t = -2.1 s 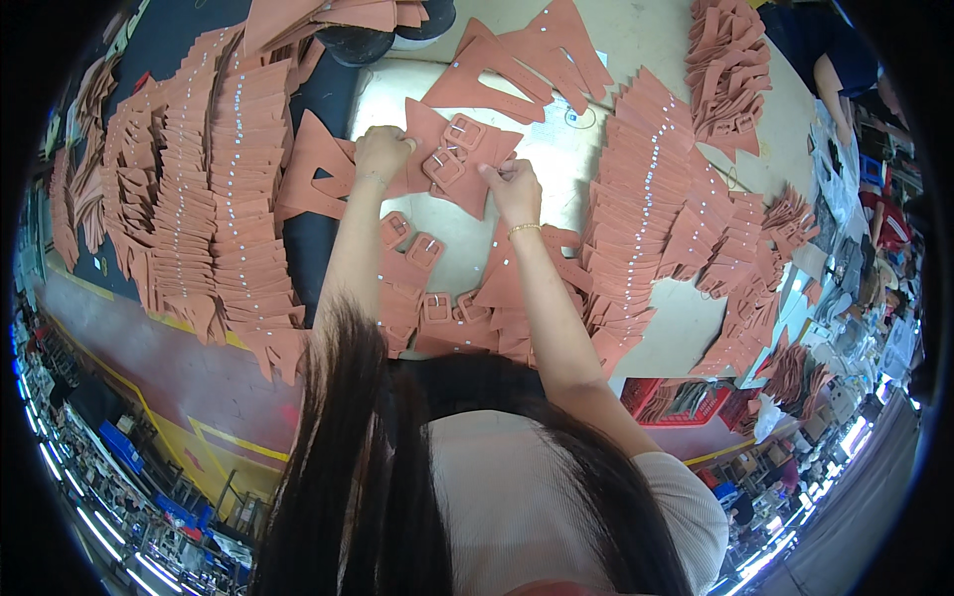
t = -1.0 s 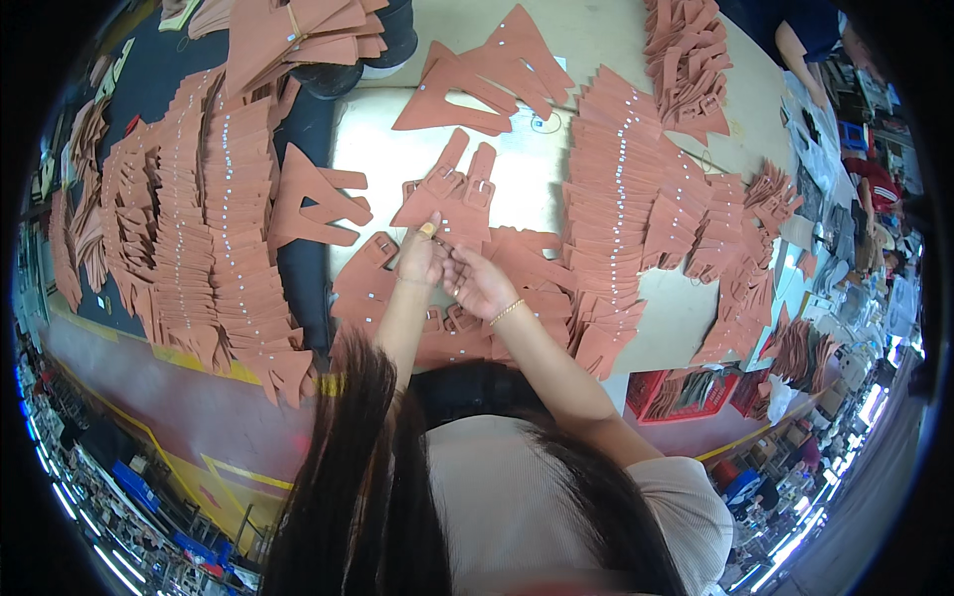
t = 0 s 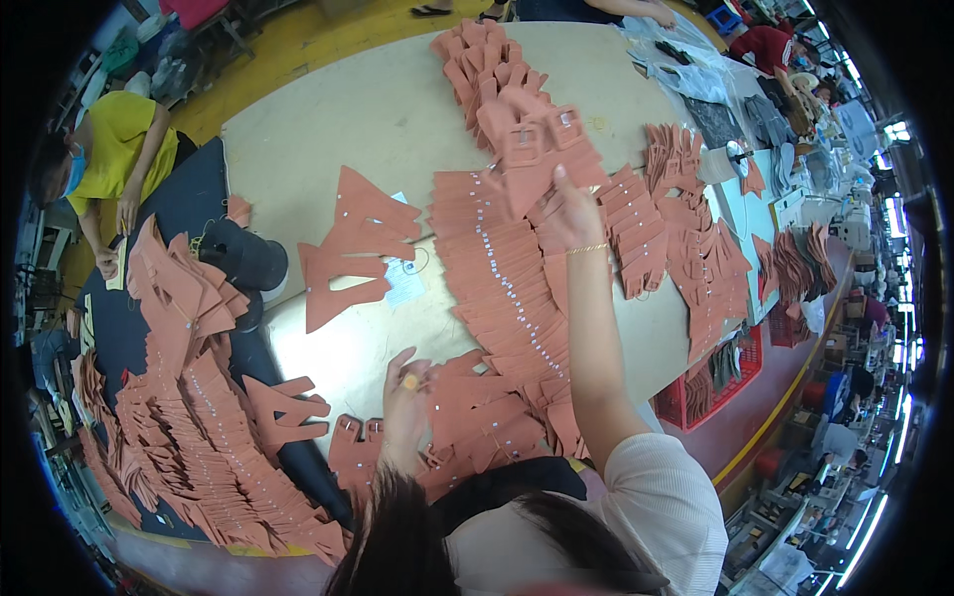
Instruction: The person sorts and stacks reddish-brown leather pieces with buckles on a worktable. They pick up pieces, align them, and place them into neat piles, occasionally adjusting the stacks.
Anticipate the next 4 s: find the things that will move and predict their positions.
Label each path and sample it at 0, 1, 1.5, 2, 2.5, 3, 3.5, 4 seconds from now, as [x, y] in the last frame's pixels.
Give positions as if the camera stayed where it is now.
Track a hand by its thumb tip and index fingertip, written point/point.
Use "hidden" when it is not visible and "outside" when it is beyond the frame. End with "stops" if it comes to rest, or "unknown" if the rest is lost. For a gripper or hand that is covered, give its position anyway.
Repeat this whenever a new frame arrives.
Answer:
forked leather piece: [334, 283] [334, 283] [340, 281] [342, 281] [344, 279] [354, 343] stops
left hand: [416, 365]/[414, 351] [364, 377]/[364, 367] [328, 311]/[322, 309] [331, 310]/[322, 295] [336, 293]/[321, 296] [342, 356]/[321, 349] [373, 394]/[365, 383] [427, 416]/[430, 406]
right hand: [560, 167]/[549, 156] [569, 165]/[615, 162] [569, 220]/[587, 197] [549, 235]/[551, 223] [543, 247]/[543, 239] [507, 282]/[506, 272] [484, 370]/[484, 364] [461, 377]/[454, 366]

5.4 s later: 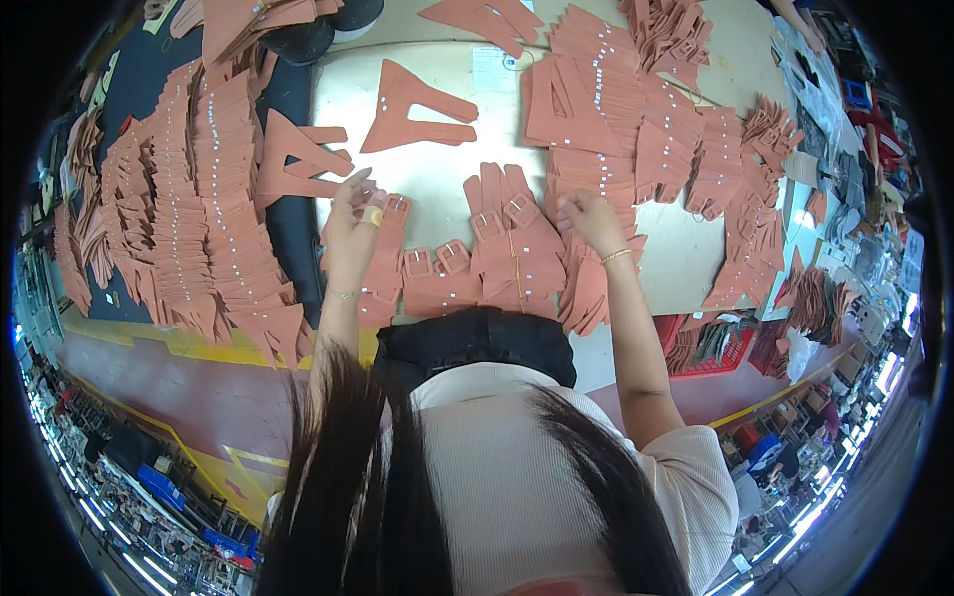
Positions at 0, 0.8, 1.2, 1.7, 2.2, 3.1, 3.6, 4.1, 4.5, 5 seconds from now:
small stack of forked leather pieces: [294, 161] [294, 161] [294, 161] [294, 161] [294, 161] [294, 161] [294, 161] [294, 161] [302, 150] [315, 155]
left hand: [381, 195]/[371, 173] [400, 281]/[406, 276] [406, 294]/[409, 290] [406, 300]/[409, 294] [402, 302]/[408, 299] [393, 312]/[404, 310] [404, 308]/[415, 306] [350, 245]/[354, 239] [288, 148]/[275, 144] [298, 158]/[275, 153]
right hand: [563, 199]/[563, 203] [537, 265]/[527, 261] [533, 246]/[521, 249] [529, 246]/[521, 253] [473, 268]/[464, 273] [458, 288]/[455, 269] [447, 286]/[440, 266] [442, 284]/[440, 268] [451, 266]/[446, 256] [453, 242]/[448, 232]

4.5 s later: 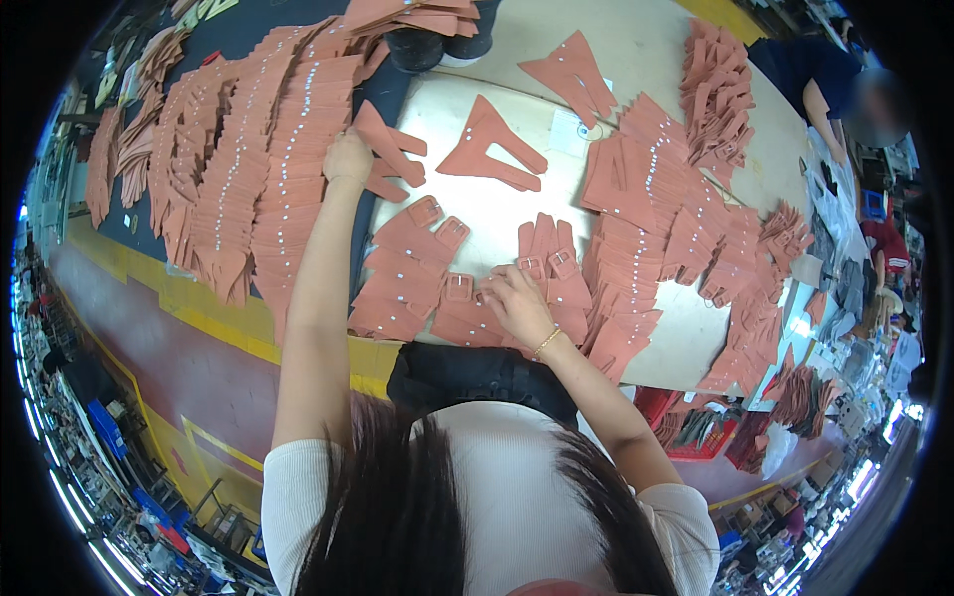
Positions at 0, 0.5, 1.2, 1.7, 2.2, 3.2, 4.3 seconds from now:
forked leather piece: [483, 148] [483, 148] [483, 148] [494, 169] [571, 88] [450, 134] [441, 123]
small stack of forked leather pieces: [379, 150] [386, 160] [483, 135] [498, 151] [578, 73] [450, 119] [444, 110]
overlapping forked leather pieces: [571, 74] [571, 74] [571, 74] [571, 74] [563, 101] [444, 147] [435, 139]
stack of slotted leather pieces: [619, 180] [619, 180] [619, 180] [619, 180] [619, 180] [589, 152] hidden
left hand: [365, 144]/[353, 136] [369, 157]/[348, 145] [468, 125]/[465, 121] [486, 152]/[475, 143] [556, 75]/[552, 51] [426, 116]/[414, 98] [413, 306]/[416, 299]
right hand: [490, 297]/[487, 286] [498, 276]/[496, 265] [517, 260]/[515, 250] [551, 206]/[550, 194] [581, 221]/[584, 209] [596, 153]/[597, 147] [561, 289]/[552, 289]

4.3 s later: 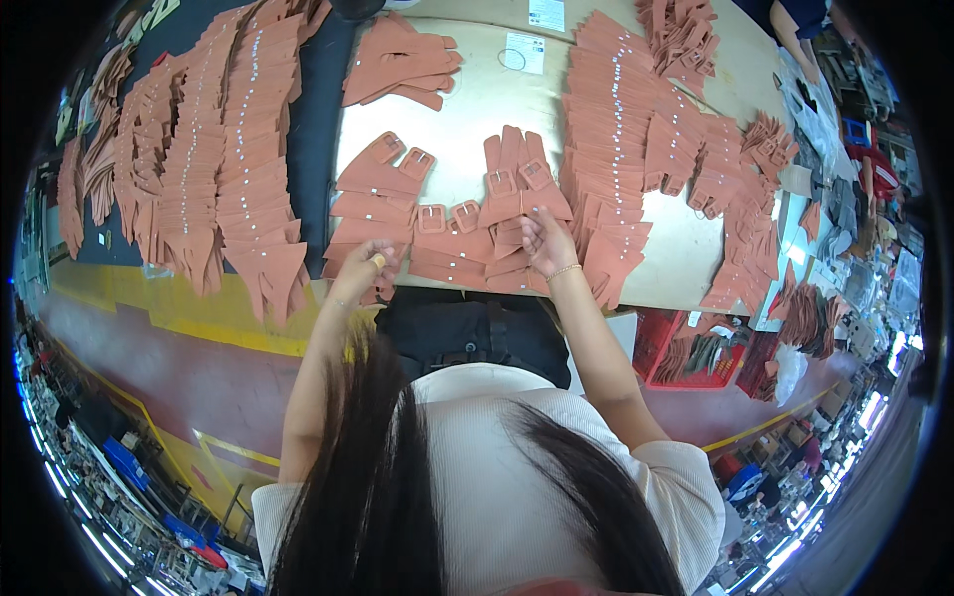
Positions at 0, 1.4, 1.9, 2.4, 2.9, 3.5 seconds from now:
bundle of buckled leather pieces: [522, 189] [499, 114] stops
bundle of buckled leather pieces: [383, 171] [384, 172] [386, 172] [426, 138] [493, 120] [493, 120]
left hand: [388, 249]/[391, 243] [342, 176]/[341, 166] [340, 176]/[344, 175] [422, 133]/[425, 133] [454, 118]/[454, 124] [444, 104]/[445, 121]
right hand: [541, 210]/[532, 213] [507, 229]/[501, 228] [504, 232]/[499, 232] [506, 227]/[500, 231] stops

